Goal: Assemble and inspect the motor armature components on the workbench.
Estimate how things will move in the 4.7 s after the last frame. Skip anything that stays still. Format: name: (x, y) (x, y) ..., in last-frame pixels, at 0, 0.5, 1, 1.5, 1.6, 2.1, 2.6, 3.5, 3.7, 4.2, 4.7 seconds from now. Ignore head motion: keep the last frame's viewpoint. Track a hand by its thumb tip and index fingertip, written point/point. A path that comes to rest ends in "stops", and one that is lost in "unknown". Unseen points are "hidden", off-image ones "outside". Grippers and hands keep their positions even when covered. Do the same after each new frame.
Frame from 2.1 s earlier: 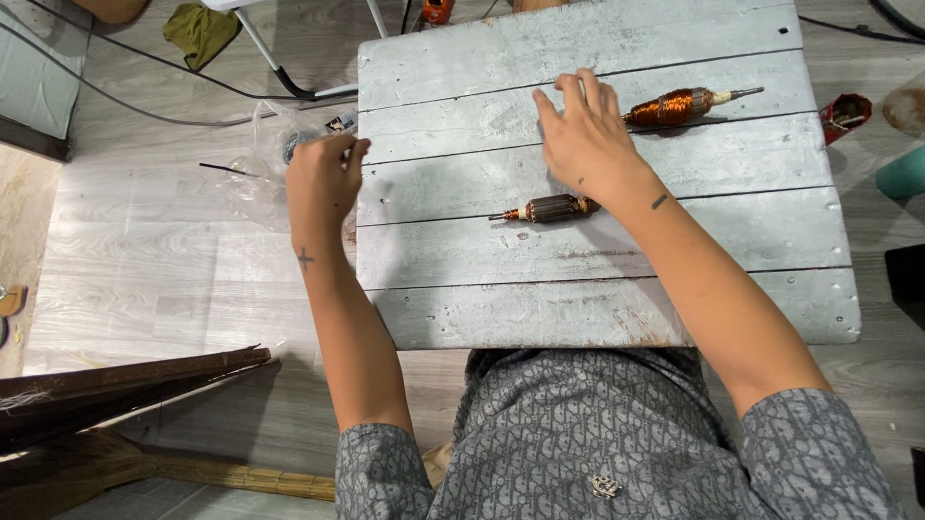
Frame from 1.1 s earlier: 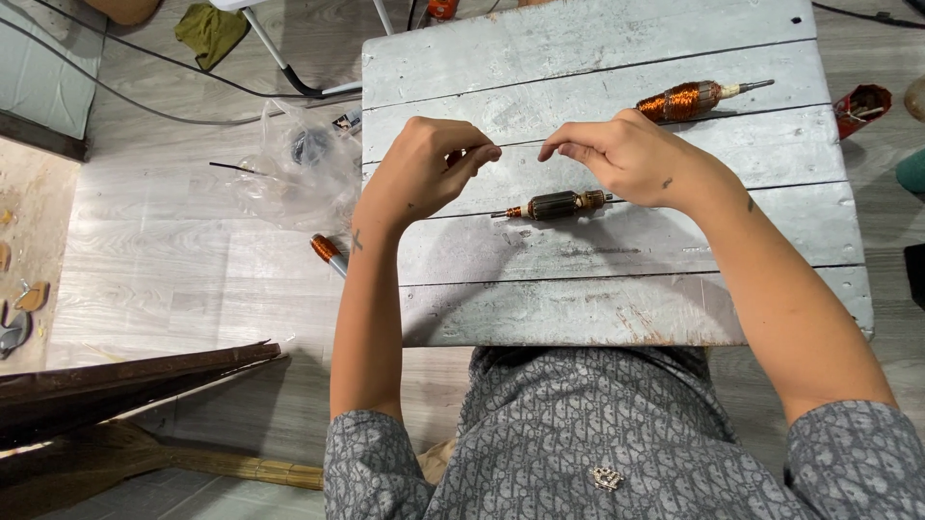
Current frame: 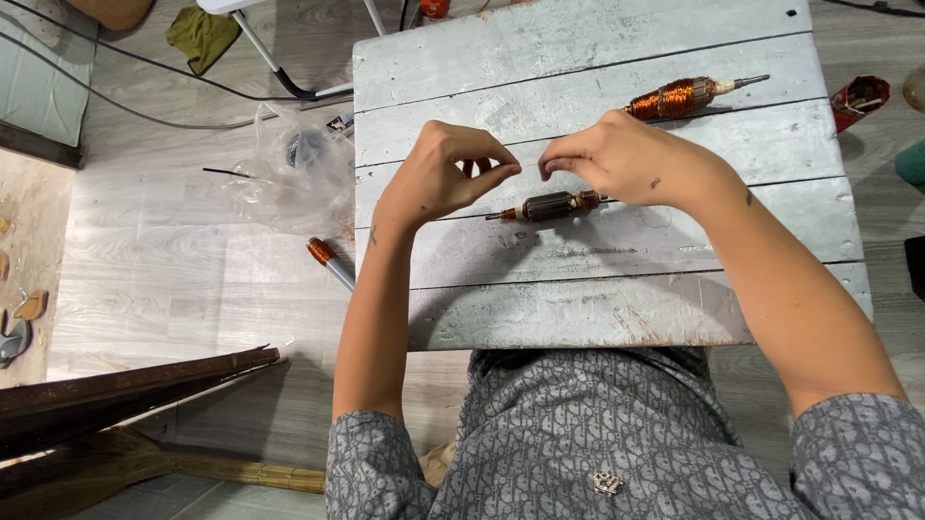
dark steel motor armature: (548, 207) (555, 205) (528, 152) (535, 128) (533, 131) (538, 139) (541, 138) (527, 132) (528, 135) (548, 142) (550, 142)
left hand: (510, 168)/(521, 167) (553, 229)/(554, 187) (537, 165)/(539, 137) (521, 144)/(548, 118) (519, 145)/(547, 123) (511, 152)/(552, 120) (522, 146)/(551, 120) (512, 140)/(538, 117) (509, 142)/(543, 116) (528, 171)/(558, 126) (533, 162)/(560, 127)
right hand: (559, 157)/(534, 161) (594, 126)/(609, 155) (596, 118)/(592, 135) (552, 149)/(541, 163) (551, 150)/(541, 162) (544, 156)/(542, 174) (545, 157)/(547, 178) (531, 182)/(554, 211) (551, 157)/(563, 188) (539, 170)/(549, 186) (542, 172)/(554, 189)

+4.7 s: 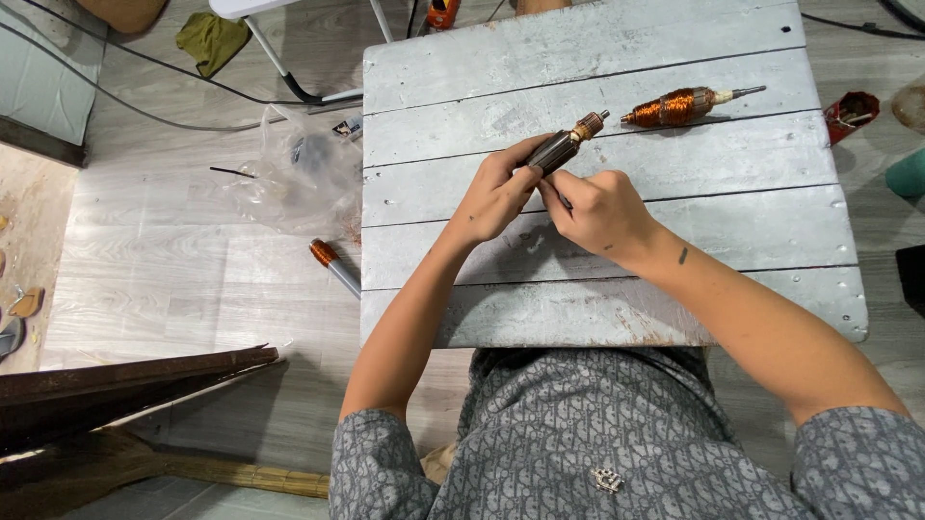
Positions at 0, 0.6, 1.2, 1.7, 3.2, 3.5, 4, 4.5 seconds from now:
dark steel motor armature: (554, 153) (554, 150) (556, 155) (557, 153) (546, 148) (545, 151) (557, 177) (588, 228)
left hand: (537, 172)/(562, 140) (531, 167)/(562, 136) (532, 167)/(566, 143) (532, 170)/(566, 137) (525, 162)/(550, 137) (523, 167)/(548, 143) (535, 186)/(564, 167) (566, 228)/(574, 185)
right hand: (545, 183)/(555, 199) (548, 179)/(556, 199) (548, 183)/(562, 207) (553, 182)/(571, 209) (550, 174)/(566, 198) (561, 174)/(561, 195) (585, 170)/(592, 190) (584, 177)/(572, 182)

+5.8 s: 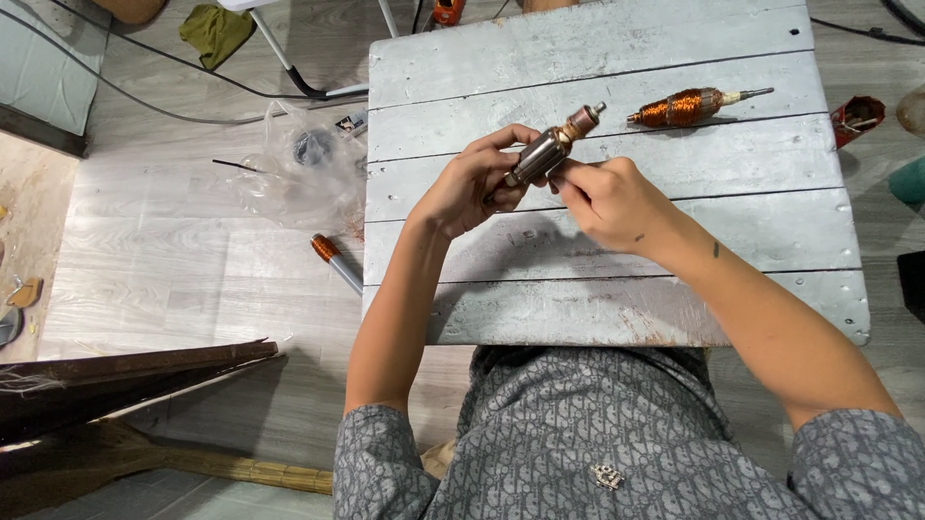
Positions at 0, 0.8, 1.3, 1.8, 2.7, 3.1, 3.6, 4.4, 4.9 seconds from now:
dark steel motor armature: (541, 156) (555, 205) (542, 156) (539, 157) (556, 224) (545, 204) (549, 161) (552, 144) (560, 154)
left hand: (515, 162)/(543, 148) (546, 195)/(550, 176) (519, 157)/(516, 135) (514, 162)/(539, 144) (541, 208)/(546, 183) (541, 185)/(545, 180) (528, 162)/(541, 155) (535, 150)/(561, 132) (533, 158)/(540, 143)
right hand: (562, 181)/(575, 206) (566, 184)/(548, 175) (553, 187)/(539, 187) (549, 181)/(557, 208) (558, 179)/(563, 183) (552, 183)/(570, 190) (553, 183)/(562, 185) (566, 161)/(575, 150) (555, 179)/(603, 189)

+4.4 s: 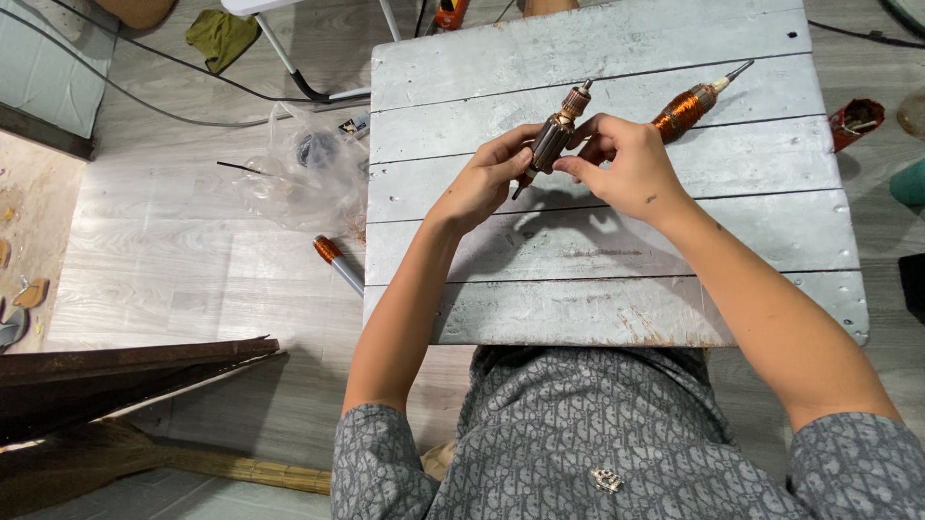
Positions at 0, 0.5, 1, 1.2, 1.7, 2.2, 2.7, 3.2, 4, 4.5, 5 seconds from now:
dark steel motor armature: (551, 143) (558, 154) (574, 133) (578, 128) (564, 131) (553, 136) (548, 129) (515, 115) (345, 77) (241, 100) (236, 98)
copper-wound motor armature: (687, 110) (687, 110) (687, 110) (687, 110) (687, 110) (687, 110) (687, 110) (684, 111) (717, 98) stops
left hand: (534, 150)/(559, 131) (532, 157)/(539, 142) (549, 153)/(549, 120) (560, 160)/(558, 116) (553, 151)/(547, 122) (566, 154)/(553, 128) (552, 142)/(554, 121) (522, 126)/(521, 120) (353, 83)/(371, 92) (251, 104)/(271, 109) (248, 104)/(268, 108)
right hand: (565, 160)/(573, 149) (554, 178)/(601, 188) (557, 146)/(611, 171) (557, 144)/(607, 172) (551, 143)/(585, 173) (566, 152)/(556, 130) (683, 122)/(666, 72) (678, 132)/(677, 100) (710, 117)/(713, 82) stops

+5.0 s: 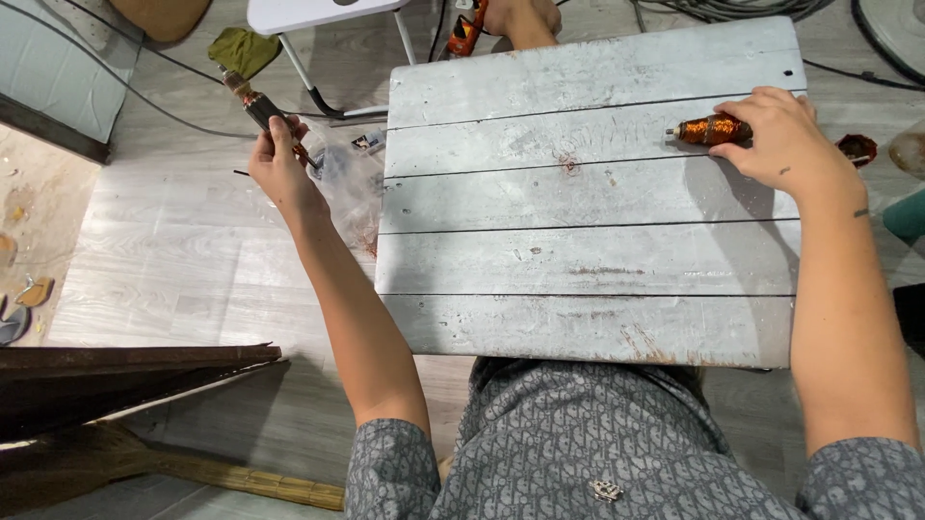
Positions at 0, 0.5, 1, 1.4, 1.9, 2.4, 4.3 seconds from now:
dark steel motor armature: (264, 113) (267, 110) (328, 98) (276, 102) (191, 88) (144, 91) hidden
left hand: (275, 118)/(293, 123) (275, 115)/(293, 122) (335, 108)/(351, 113) (288, 110)/(301, 112) (209, 96)/(220, 103) (160, 101)/(183, 111) (6, 116)/(25, 118)
right hand: (711, 148)/(719, 114) (701, 158)/(715, 96) (408, 126)/(391, 85) (391, 145)/(402, 162) (437, 153)/(442, 171) (461, 184)/(456, 133) (687, 63)/(679, 71)

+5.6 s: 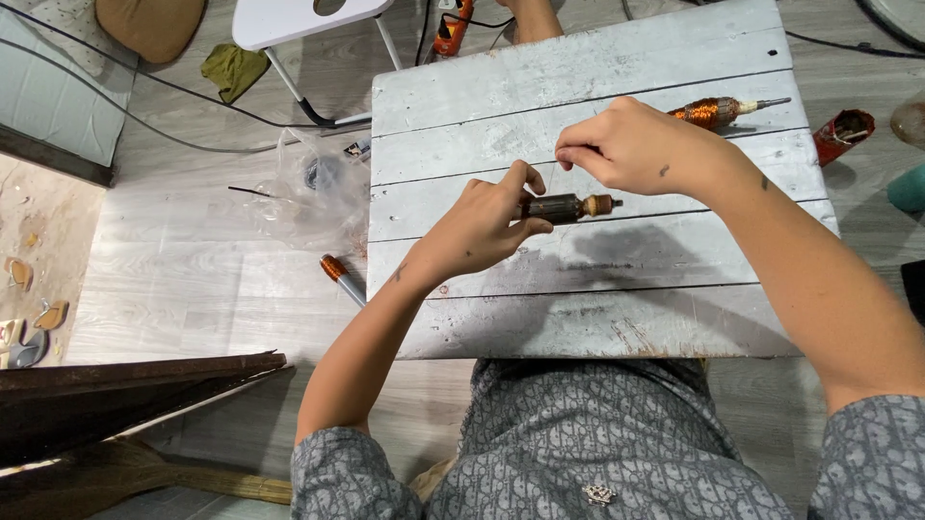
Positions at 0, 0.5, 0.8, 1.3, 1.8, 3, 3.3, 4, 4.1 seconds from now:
dark steel motor armature: (552, 209) (536, 162) (541, 144) (547, 170) (555, 208) (541, 146) (553, 164) (544, 178) (546, 177)
left hand: (545, 224)/(539, 193) (531, 175)/(522, 158) (528, 159)/(529, 139) (531, 175)/(527, 160) (535, 207)/(536, 196) (531, 154)/(525, 145) (533, 169)/(538, 153) (531, 187)/(538, 167) (533, 182)/(541, 164)
right hand: (569, 153)/(571, 170) (555, 182)/(553, 196) (553, 193)/(548, 211) (571, 141)/(570, 163) (575, 155)/(567, 174) (551, 173)/(568, 201) (550, 183)/(564, 218) (539, 199)/(548, 198) (541, 197)/(551, 199)

